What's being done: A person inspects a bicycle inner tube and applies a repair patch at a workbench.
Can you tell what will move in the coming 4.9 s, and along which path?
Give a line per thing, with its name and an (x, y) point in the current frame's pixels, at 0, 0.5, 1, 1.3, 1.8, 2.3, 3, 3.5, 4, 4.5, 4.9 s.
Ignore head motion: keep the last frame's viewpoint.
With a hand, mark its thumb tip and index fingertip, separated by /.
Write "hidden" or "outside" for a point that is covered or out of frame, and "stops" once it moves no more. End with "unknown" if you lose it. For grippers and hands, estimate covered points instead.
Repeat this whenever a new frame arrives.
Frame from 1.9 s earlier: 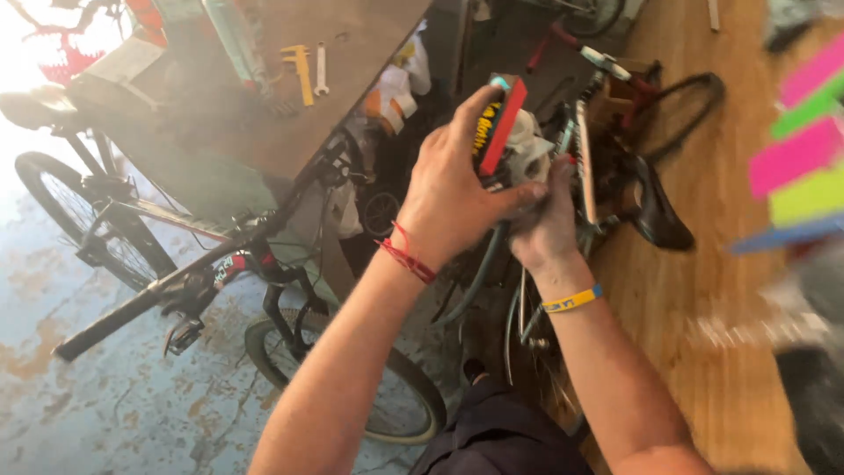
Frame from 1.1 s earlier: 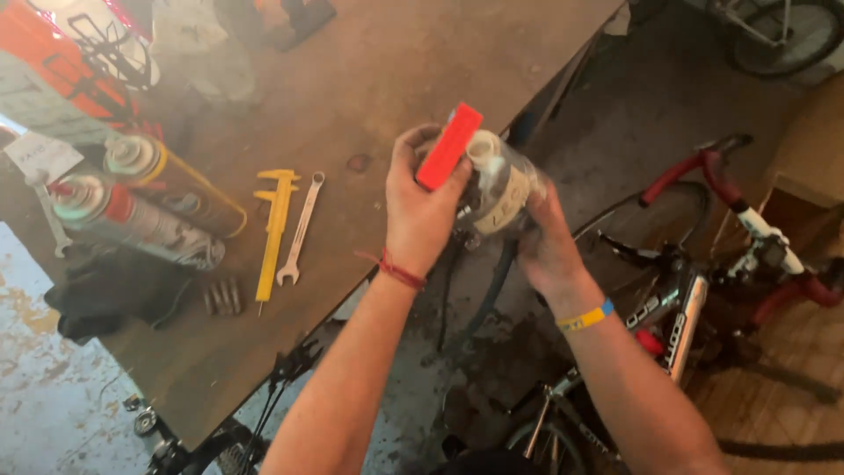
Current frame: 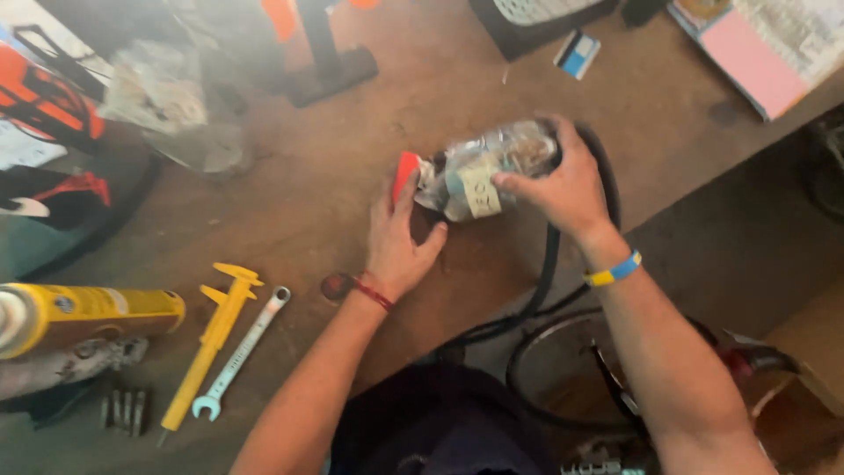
red box-shaped tool kit: (405, 175) (404, 164) (359, 178) stops
clear cut plastic bottle with tape label: (498, 169) (537, 166) (537, 165) (533, 156) (563, 153) (555, 159) (581, 160) (577, 153) (583, 178) stops
black bicycle inner tube: (550, 257) (576, 247) (570, 248) (571, 247) (591, 241) (586, 242) (599, 236) (600, 230) (630, 246) (552, 238) (555, 240)
bunch of small parts and plastic bags: (437, 185) (456, 184) (446, 181) (445, 168) (434, 159) (441, 158) (441, 162) (442, 166) (440, 166) (429, 161) (436, 174)
left hand: (443, 228)/(415, 169) (451, 228)/(431, 178) (444, 210)/(427, 171) (442, 199)/(435, 165) (464, 206)/(463, 174) (487, 207)/(486, 171) (482, 205)/(497, 172) (491, 204)/(492, 196) (500, 197)/(505, 194) (503, 181)/(512, 163) (511, 183)/(516, 178)
right hand: (488, 183)/(536, 117) (520, 171)/(569, 113) (535, 171)/(568, 121) (529, 175)/(570, 105) (559, 170)/(600, 102) (559, 179)/(586, 114) (589, 179)/(611, 114) (607, 164)/(619, 111) (586, 228)/(632, 215) (518, 243)/(520, 225) (531, 229)/(540, 208)

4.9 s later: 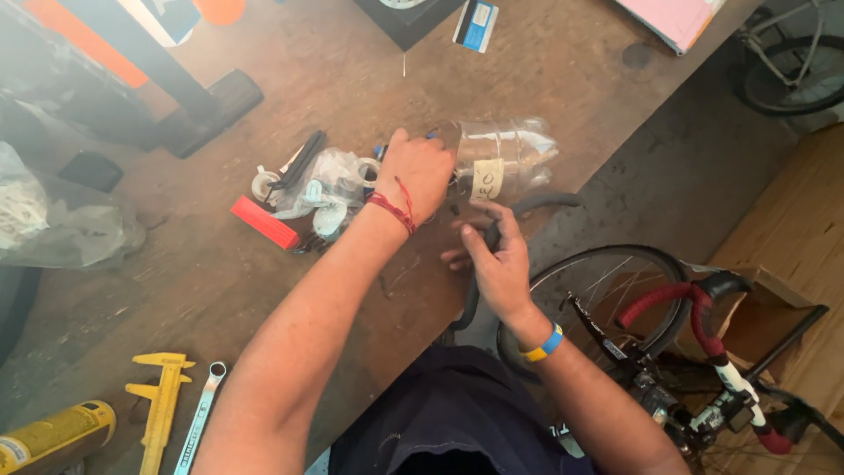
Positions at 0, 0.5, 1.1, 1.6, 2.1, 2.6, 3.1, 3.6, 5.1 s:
black bicycle inner tube: (492, 235) (489, 241) (489, 268) (459, 359) (428, 381) (440, 404) (555, 328) (502, 353) hidden
thin dark metal valve extender: hidden hidden (429, 267) (411, 326) (372, 407) hidden hidden hidden hidden
brass valve extender: hidden hidden (460, 262) (450, 345) (396, 463) outside hidden hidden hidden
left hand: (440, 176)/(445, 170) (433, 177)/(430, 173) (448, 273)/(444, 273) (412, 316)/(437, 297) (365, 411)/(363, 393) outside outside outside outside
right hand: (466, 230)/(471, 203) (466, 231)/(466, 216) (464, 269)/(460, 256) (462, 339)/(465, 335) (395, 459)/(403, 453) outside (639, 310)/(666, 306) (509, 334)/(511, 335) unknown

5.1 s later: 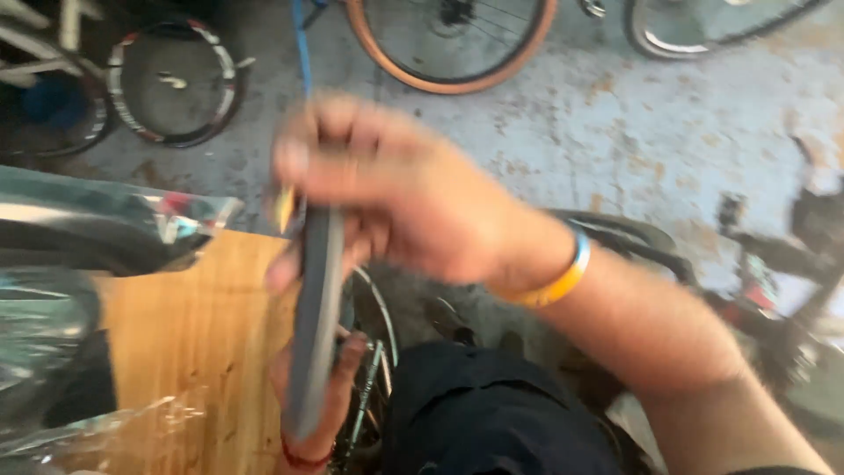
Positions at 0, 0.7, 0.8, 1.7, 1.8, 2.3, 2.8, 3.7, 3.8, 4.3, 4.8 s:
black bicycle inner tube: (316, 303) outside outside outside outside outside outside outside outside outside outside
thin dark metal valve extender: hidden (315, 165) (301, 107) outside outside outside outside hidden hidden hidden hidden
brass valve extender: (285, 207) outside outside outside outside outside outside outside outside outside outside
left hand: (357, 335)/(351, 334) (311, 163)/(335, 160) (296, 104)/(317, 103) outside outside outside outside outside outside outside outside
right hand: (293, 174)/(298, 187) outside outside outside outside outside outside outside outside outside outside

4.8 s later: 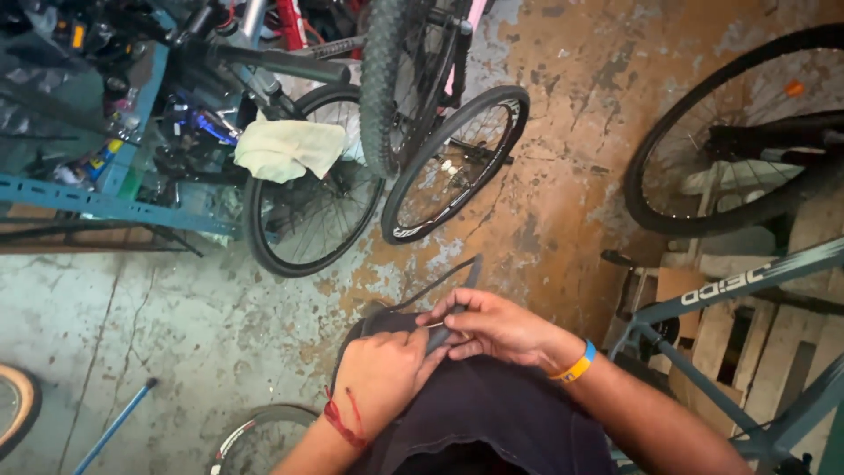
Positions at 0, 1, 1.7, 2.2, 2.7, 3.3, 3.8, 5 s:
black bicycle inner tube: (448, 310) (331, 321) (198, 427) (152, 448) (154, 452) (170, 443) (159, 447) (161, 440)
thin dark metal valve extender: hidden (297, 394) outside outside outside outside outside outside
brass valve extender: (437, 323) hidden (253, 429) (208, 448) (210, 455) (237, 437) (233, 440) (239, 431)
left hand: (446, 353)/(419, 347) (326, 382)/(338, 381) (215, 442)/(208, 470) (172, 463)/outside (174, 471)/outside (187, 465)/outside (181, 468)/outside (182, 465)/outside
right hand: (447, 322)/(439, 317) (387, 376)/(391, 386) (259, 416)/(260, 441) (210, 430)/(227, 460) (212, 445)/(226, 450) (241, 416)/(247, 436) (253, 422)/(247, 416) (252, 435)/(248, 418)

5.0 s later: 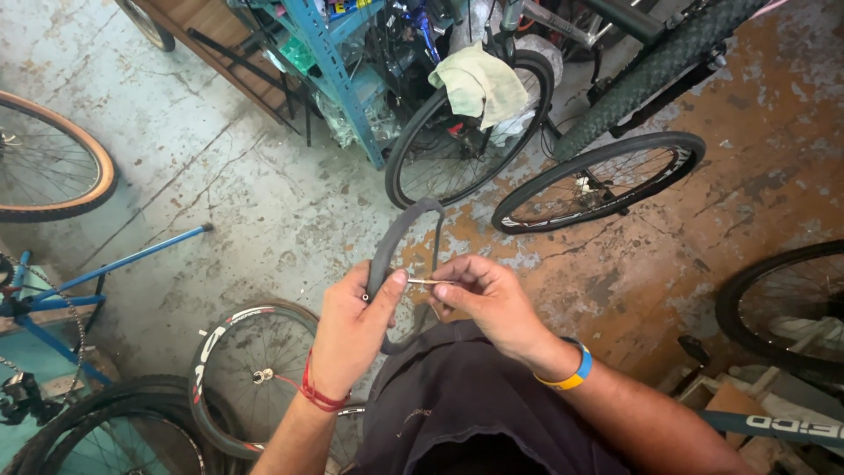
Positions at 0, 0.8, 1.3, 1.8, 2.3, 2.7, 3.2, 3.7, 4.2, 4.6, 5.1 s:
black bicycle inner tube: (390, 244) (395, 257) (399, 265) (399, 264) (398, 267) (401, 272) (399, 279) (397, 271) (402, 269) stops
thin dark metal valve extender: (365, 297) (370, 311) (374, 316) (373, 312) (372, 317) (371, 317) (363, 328) (364, 320) stops
brass valve extender: (423, 281) (422, 296) (428, 301) (431, 299) (423, 303) (422, 306) (424, 313) (429, 311) (439, 312) (432, 311) (432, 308)
left hand: (400, 274)/(397, 301) (406, 291)/(395, 313) (409, 296)/(400, 316) (409, 295)/(394, 318) (410, 301)/(409, 308) (408, 302)/(401, 321) (413, 312)/(406, 326) (409, 302)/(398, 320) (412, 298)/(392, 327) (417, 303)/(409, 319) (415, 301)/(407, 319)
right hand: (437, 289)/(433, 275) (435, 298)/(439, 299) (441, 284)/(441, 327) (434, 303)/(440, 312) (432, 303)/(439, 331) (430, 308)/(425, 328) (435, 311)/(442, 337) (449, 309)/(435, 327) (437, 322)/(436, 312) (440, 314)/(447, 319) (450, 307)/(433, 328)

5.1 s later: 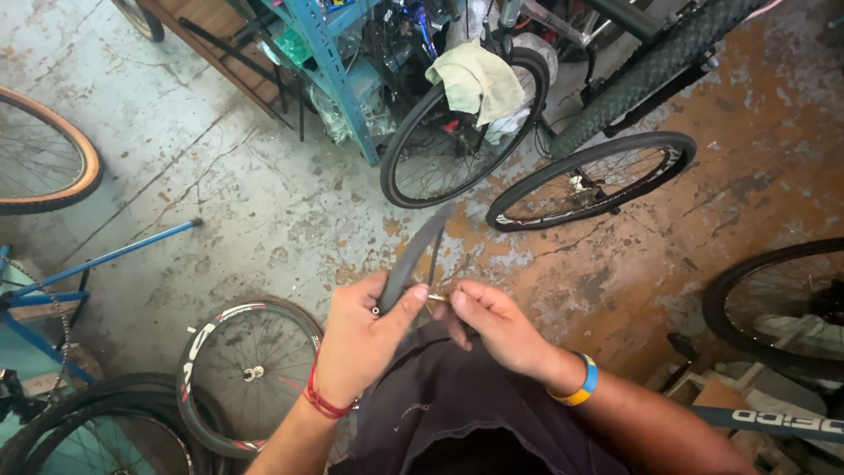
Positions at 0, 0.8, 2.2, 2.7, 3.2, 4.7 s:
black bicycle inner tube: (410, 259) (411, 266) (419, 272) (399, 273) (287, 324) outside
thin dark metal valve extender: (374, 310) (377, 319) (386, 314) (368, 325) (264, 387) outside
brass valve extender: (438, 298) (452, 308) (450, 305) (429, 306) (330, 351) outside
left hand: (422, 291)/(413, 309) (435, 304)/(432, 306) (437, 296)/(408, 325) (412, 300)/(399, 331) (303, 351)/(301, 366) outside
right hand: (457, 297)/(439, 318) (447, 319)/(452, 305) (450, 313)/(454, 308) (433, 308)/(445, 328) (325, 333)/(350, 366) outside

